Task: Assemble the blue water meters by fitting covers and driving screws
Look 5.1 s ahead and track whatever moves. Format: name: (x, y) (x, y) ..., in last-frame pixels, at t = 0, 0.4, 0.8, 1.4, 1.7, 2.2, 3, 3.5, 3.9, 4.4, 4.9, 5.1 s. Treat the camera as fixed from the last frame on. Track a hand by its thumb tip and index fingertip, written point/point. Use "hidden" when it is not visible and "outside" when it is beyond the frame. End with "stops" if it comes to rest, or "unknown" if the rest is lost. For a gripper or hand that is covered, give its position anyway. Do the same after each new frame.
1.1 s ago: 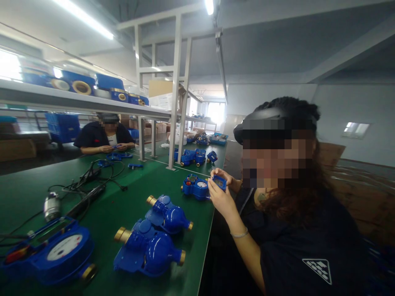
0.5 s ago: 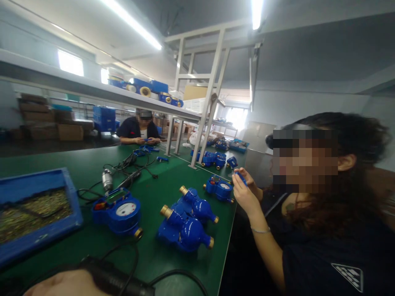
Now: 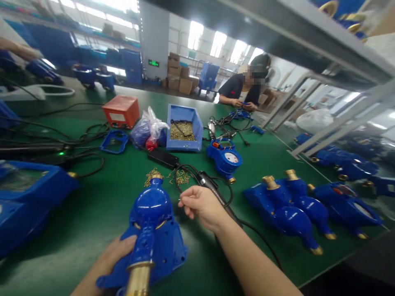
blue water meter with brass pipe ends: (150, 230) (149, 232) (148, 227) (146, 226) (147, 226) (146, 226) (137, 218) (130, 214) (127, 214) (124, 214) (119, 214) (124, 214)
left hand: (141, 228)/(145, 234) (141, 234)/(146, 240) (138, 229)/(154, 222) (137, 229)/(144, 237) (137, 228)/(149, 230) (136, 230)/(140, 238) (128, 226)/(138, 223) (121, 222)/(135, 217) (119, 222)/(130, 217) (115, 224)/(124, 218) (109, 219)/(123, 216) (115, 220)/(127, 216)
right hand: (181, 198)/(183, 197) (175, 216)/(172, 221) (173, 218)/(166, 219) (181, 205)/(187, 207) (181, 232)/(177, 236) (183, 244)/(172, 244) (183, 214)/(183, 214) (162, 239)/(169, 238) (132, 266)/(146, 268) (126, 264)/(140, 259) (165, 186)/(164, 180) (177, 181)/(171, 170)

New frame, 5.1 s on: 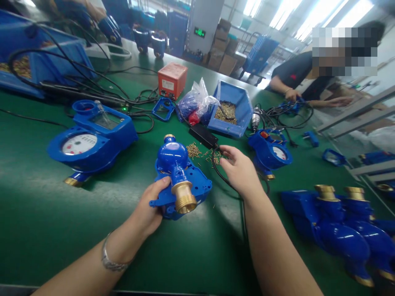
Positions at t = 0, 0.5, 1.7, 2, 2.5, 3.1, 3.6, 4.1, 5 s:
blue water meter with brass pipe ends: (177, 174) (193, 188) (208, 201) (209, 201) (209, 201) (210, 201) (210, 202) (214, 205) (211, 204)
black corded electric screwdriver: (251, 191) (250, 191) (318, 170) (298, 151) (273, 153) (301, 162) (313, 204) (291, 215) (291, 287)
left hand: (173, 177)/(177, 177) (186, 190)/(191, 191) (204, 197)/(206, 198) (205, 198)/(206, 198) (205, 197)/(202, 195) (207, 199)/(205, 199) (208, 201)/(206, 198) (213, 205)/(204, 198) (208, 203)/(208, 203)
right hand: (222, 161)/(217, 149) (251, 187)/(252, 172) (312, 158)/(333, 138) (261, 161)/(274, 143) (245, 164)/(255, 152) (275, 165)/(285, 143) (290, 202)/(304, 179) (285, 212)/(301, 192) (270, 293)/(247, 244)

